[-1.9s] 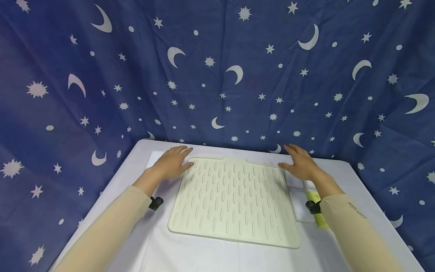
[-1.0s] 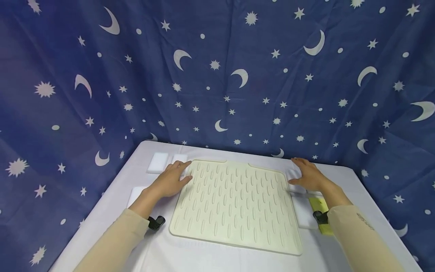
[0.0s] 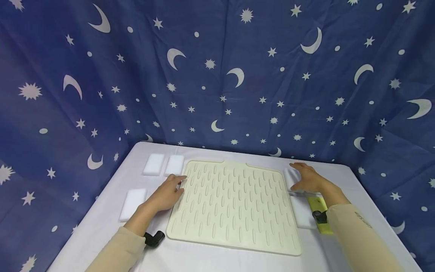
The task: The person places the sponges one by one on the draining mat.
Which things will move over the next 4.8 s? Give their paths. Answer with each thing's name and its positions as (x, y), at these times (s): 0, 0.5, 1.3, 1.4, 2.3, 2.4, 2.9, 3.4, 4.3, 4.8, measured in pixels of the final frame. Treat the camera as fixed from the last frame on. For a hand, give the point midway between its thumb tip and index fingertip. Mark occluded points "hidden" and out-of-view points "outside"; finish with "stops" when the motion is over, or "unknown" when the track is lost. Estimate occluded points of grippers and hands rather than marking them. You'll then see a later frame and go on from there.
white sponge: (296, 182) (296, 182) (296, 182) (296, 182) (293, 180) (293, 180) (293, 179) (292, 179) (286, 179) (283, 180)
right hand: (289, 176) (288, 179) (287, 178) (287, 179) (287, 178) (288, 178) (288, 177) (286, 178) (280, 179) (277, 179)

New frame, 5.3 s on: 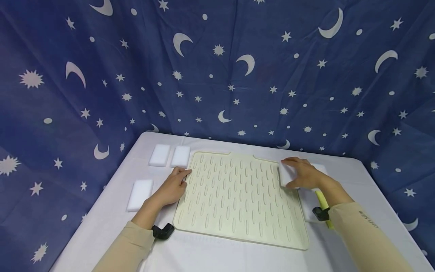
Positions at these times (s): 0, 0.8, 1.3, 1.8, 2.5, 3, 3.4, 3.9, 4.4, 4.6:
right hand: (282, 174) (278, 175) (276, 175) (275, 175) (274, 175) (277, 175) (281, 176) (285, 178) (291, 183) (293, 185)

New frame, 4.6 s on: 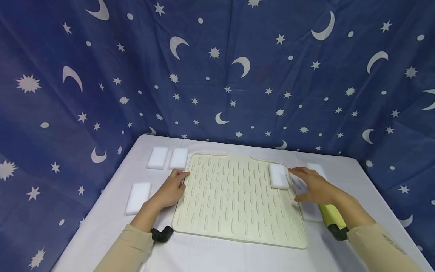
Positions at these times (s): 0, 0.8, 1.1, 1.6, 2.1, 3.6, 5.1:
white sponge: (310, 206) (310, 206) (310, 206) (310, 206) (309, 204) (307, 202) (298, 205)
right hand: (290, 184) (298, 197) (299, 200) (300, 205) (300, 205) (300, 202) (291, 203)

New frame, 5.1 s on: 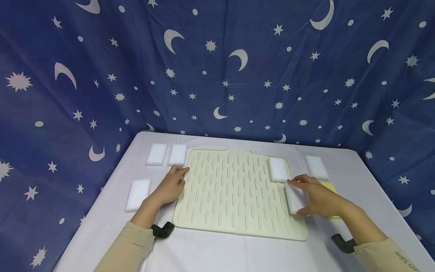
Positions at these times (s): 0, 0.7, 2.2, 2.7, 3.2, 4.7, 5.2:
white sponge: (297, 199) (292, 199) (286, 202) stops
right hand: (290, 197) (286, 199) (279, 201) (279, 201) (282, 200) (302, 195) (309, 197)

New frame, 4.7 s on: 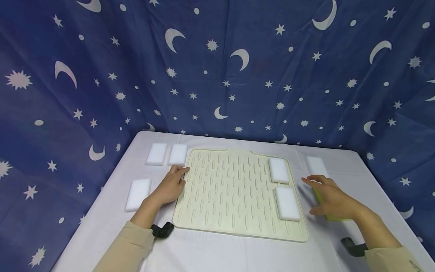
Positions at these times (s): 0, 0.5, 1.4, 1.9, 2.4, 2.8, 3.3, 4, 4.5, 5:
yellow sponge: (330, 202) (330, 202) (330, 202) (330, 202) (330, 202) (330, 202) (329, 202) (326, 199) (323, 197) (316, 193)
right hand: (303, 196) (310, 198) (318, 201) (319, 201) (320, 203) (321, 203) (320, 201) (316, 198) (312, 196) (305, 191)

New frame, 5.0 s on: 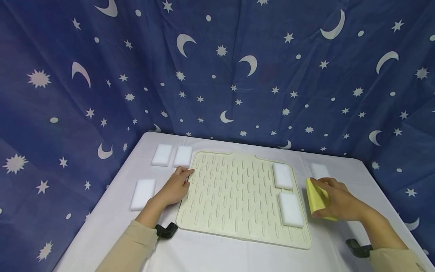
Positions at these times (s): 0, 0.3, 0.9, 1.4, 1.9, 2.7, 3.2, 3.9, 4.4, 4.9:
yellow sponge: (321, 199) (317, 197) (310, 192) (303, 188) (297, 184) (287, 179) (280, 174) (275, 172) (270, 171) (265, 170)
right hand: (310, 197) (306, 193) (299, 189) (293, 185) (288, 182) (278, 177) (271, 171) (266, 168) (261, 167) (257, 167)

